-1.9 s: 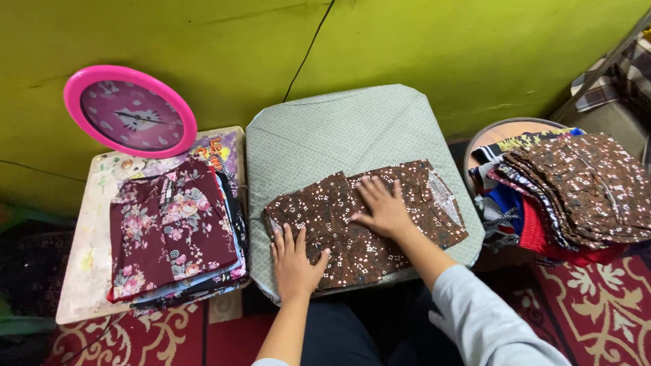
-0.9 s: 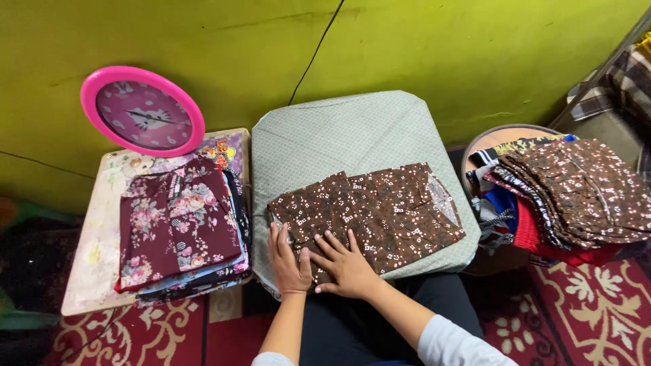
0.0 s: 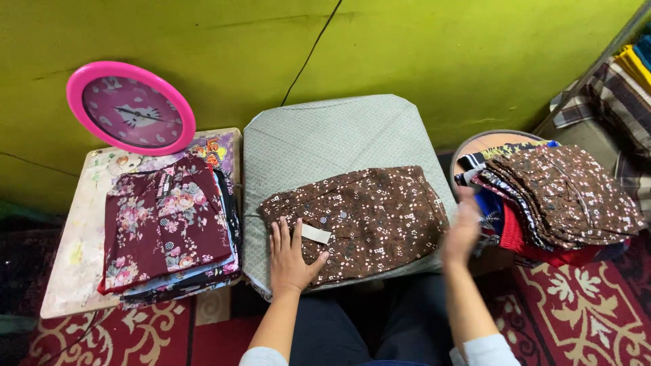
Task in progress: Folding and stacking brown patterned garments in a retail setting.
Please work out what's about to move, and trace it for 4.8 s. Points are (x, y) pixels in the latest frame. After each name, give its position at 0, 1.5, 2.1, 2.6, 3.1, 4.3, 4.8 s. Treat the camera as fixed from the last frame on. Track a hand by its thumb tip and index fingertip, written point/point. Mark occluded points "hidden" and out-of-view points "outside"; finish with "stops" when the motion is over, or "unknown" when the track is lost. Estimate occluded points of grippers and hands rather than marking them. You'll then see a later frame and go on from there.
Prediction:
brown floral patterned garment: (356, 225) (356, 227) (358, 256) (364, 164) (355, 225) (358, 232) (355, 231)
left hand: (329, 254)/(298, 219) (331, 256)/(301, 223) (289, 254)/(295, 214) (259, 176)/(267, 168) (282, 284)/(292, 267) (310, 249)/(282, 222) (321, 257)/(296, 231)
right hand: (464, 204)/(463, 186) (393, 179)/(390, 167) (434, 261)/(437, 248) (460, 156)/(463, 146) (438, 259)/(441, 253) (347, 240)/(350, 212) (388, 235)/(404, 207)

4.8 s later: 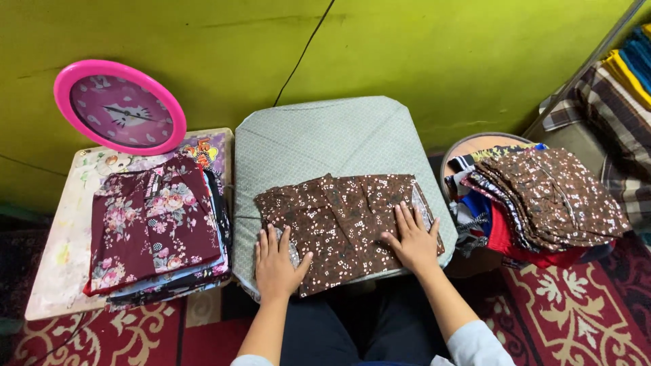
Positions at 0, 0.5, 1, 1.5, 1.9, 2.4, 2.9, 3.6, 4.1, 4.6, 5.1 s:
left hand: (312, 255)/(287, 229) (310, 256)/(286, 229) (308, 254)/(285, 227) (308, 253)/(284, 226) (305, 251)/(281, 224) (293, 254)/(266, 229) (308, 251)/(287, 226) stops
right hand: (380, 235)/(396, 207) (361, 212)/(371, 182) (356, 246)/(370, 211) (365, 242)/(380, 210) (351, 240)/(369, 212) (323, 261)/(318, 244) (452, 213)/(451, 202) (393, 223)/(409, 199) (339, 231)/(347, 198) (342, 267)/(352, 226) (383, 258)/(393, 224)

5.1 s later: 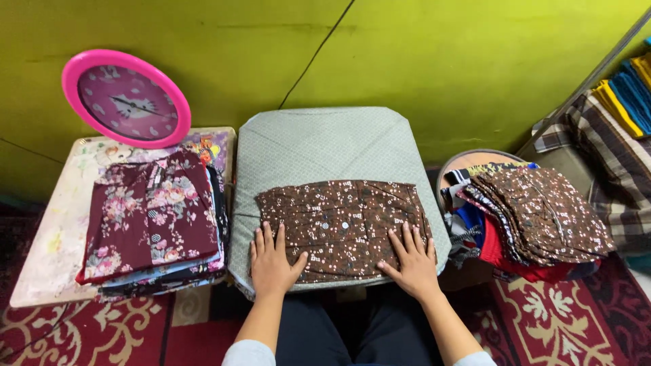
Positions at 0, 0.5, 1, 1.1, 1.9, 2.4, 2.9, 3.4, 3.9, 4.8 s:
brown floral patterned garment: (342, 230) (345, 233) (350, 221) (347, 217) (363, 161) (347, 223) (346, 223) (346, 232) (355, 228) (349, 229)
left hand: (306, 256)/(282, 226) (283, 285)/(285, 268) (289, 237)/(288, 233) (287, 227)/(285, 221) (276, 158)/(279, 157) (285, 276)/(290, 265) (281, 279)/(288, 267) (289, 262)/(285, 246) (318, 271)/(310, 241) (327, 273)/(313, 242)
right hand: (378, 265)/(389, 233) (376, 278)/(390, 235) (402, 265)/(391, 238) (411, 257)/(395, 236) (437, 171)/(431, 156) (420, 256)/(411, 241) (417, 257)/(410, 242) (398, 214)/(415, 191) (339, 273)/(347, 239) (324, 221)/(338, 197)

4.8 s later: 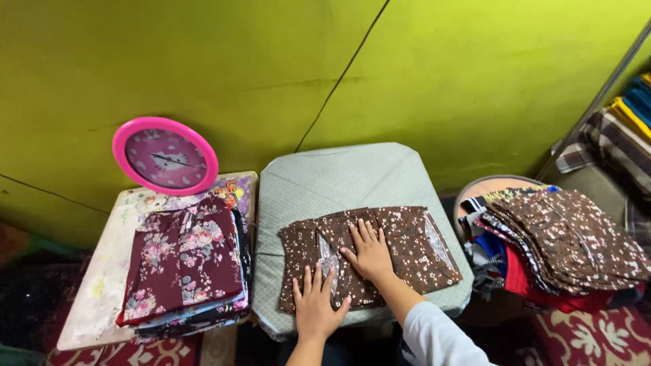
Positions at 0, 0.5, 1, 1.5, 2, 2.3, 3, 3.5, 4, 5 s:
brown floral patterned garment: (366, 256) (366, 256) (361, 255) (360, 255) (334, 259) (332, 258) (332, 258) (332, 258) (333, 258) (351, 213)
left hand: (347, 301)/(332, 270) (349, 298)/(332, 267) (349, 296)/(333, 267) (353, 295)/(333, 267) (354, 300)/(331, 263) (355, 302)/(335, 267) (355, 303)/(337, 267) (354, 301)/(335, 268) (354, 292)/(336, 268) (307, 247)/(303, 222)
right hand: (342, 250)/(354, 225) (349, 279)/(364, 246) (411, 266)/(431, 247) (435, 258)/(443, 234) (364, 266)/(373, 240) (354, 279)/(367, 251) (344, 236)/(363, 211) (348, 250)/(360, 225) (384, 264)/(378, 251) (428, 249)/(414, 225)

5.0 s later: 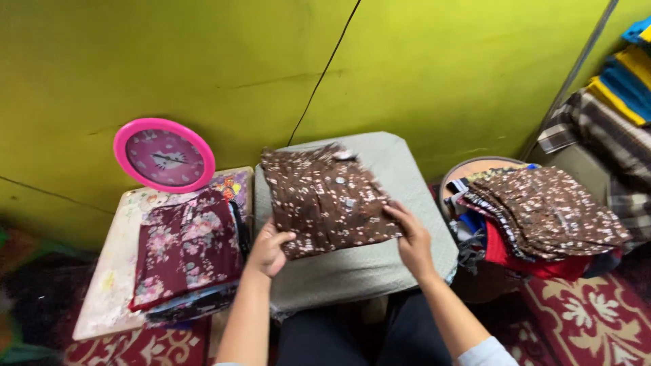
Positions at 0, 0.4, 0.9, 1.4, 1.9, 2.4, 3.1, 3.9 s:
brown floral patterned garment: (328, 201) (343, 250) (344, 244) stops
left hand: (291, 237)/(286, 214) (308, 279)/(284, 255) (353, 289)/(328, 257) (351, 288)/(326, 256) stops
right hand: (400, 229)/(384, 207) (404, 269)/(393, 252) (349, 276)/(356, 248) (347, 274)/(356, 247) (344, 274)/(352, 246) (342, 275)/(350, 247) (345, 274)/(354, 246) (344, 271)/(348, 246)

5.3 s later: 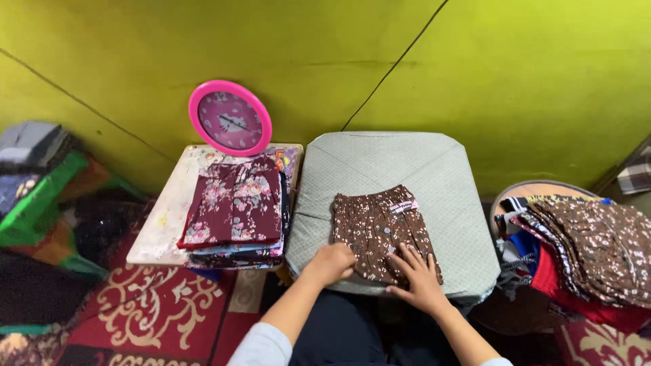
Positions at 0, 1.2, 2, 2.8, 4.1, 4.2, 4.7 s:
brown floral patterned garment: (382, 234) (242, 214) (232, 213) stops
brown floral patterned garment: (605, 244) (605, 244) (605, 244) (627, 259) (381, 255) stops
left hand: (350, 265)/(346, 265) (212, 243)/(207, 245) (347, 261)/(352, 242) (518, 292)/(522, 253) (314, 281)/(302, 258) (316, 281)/(303, 258) (309, 279)/(298, 275)
right hand: (385, 292)/(389, 254) (287, 253)/(267, 247) (355, 268)/(350, 245) (575, 252)/(570, 256) (492, 284)/(509, 279) (492, 285)/(495, 276) (448, 286)/(451, 270)

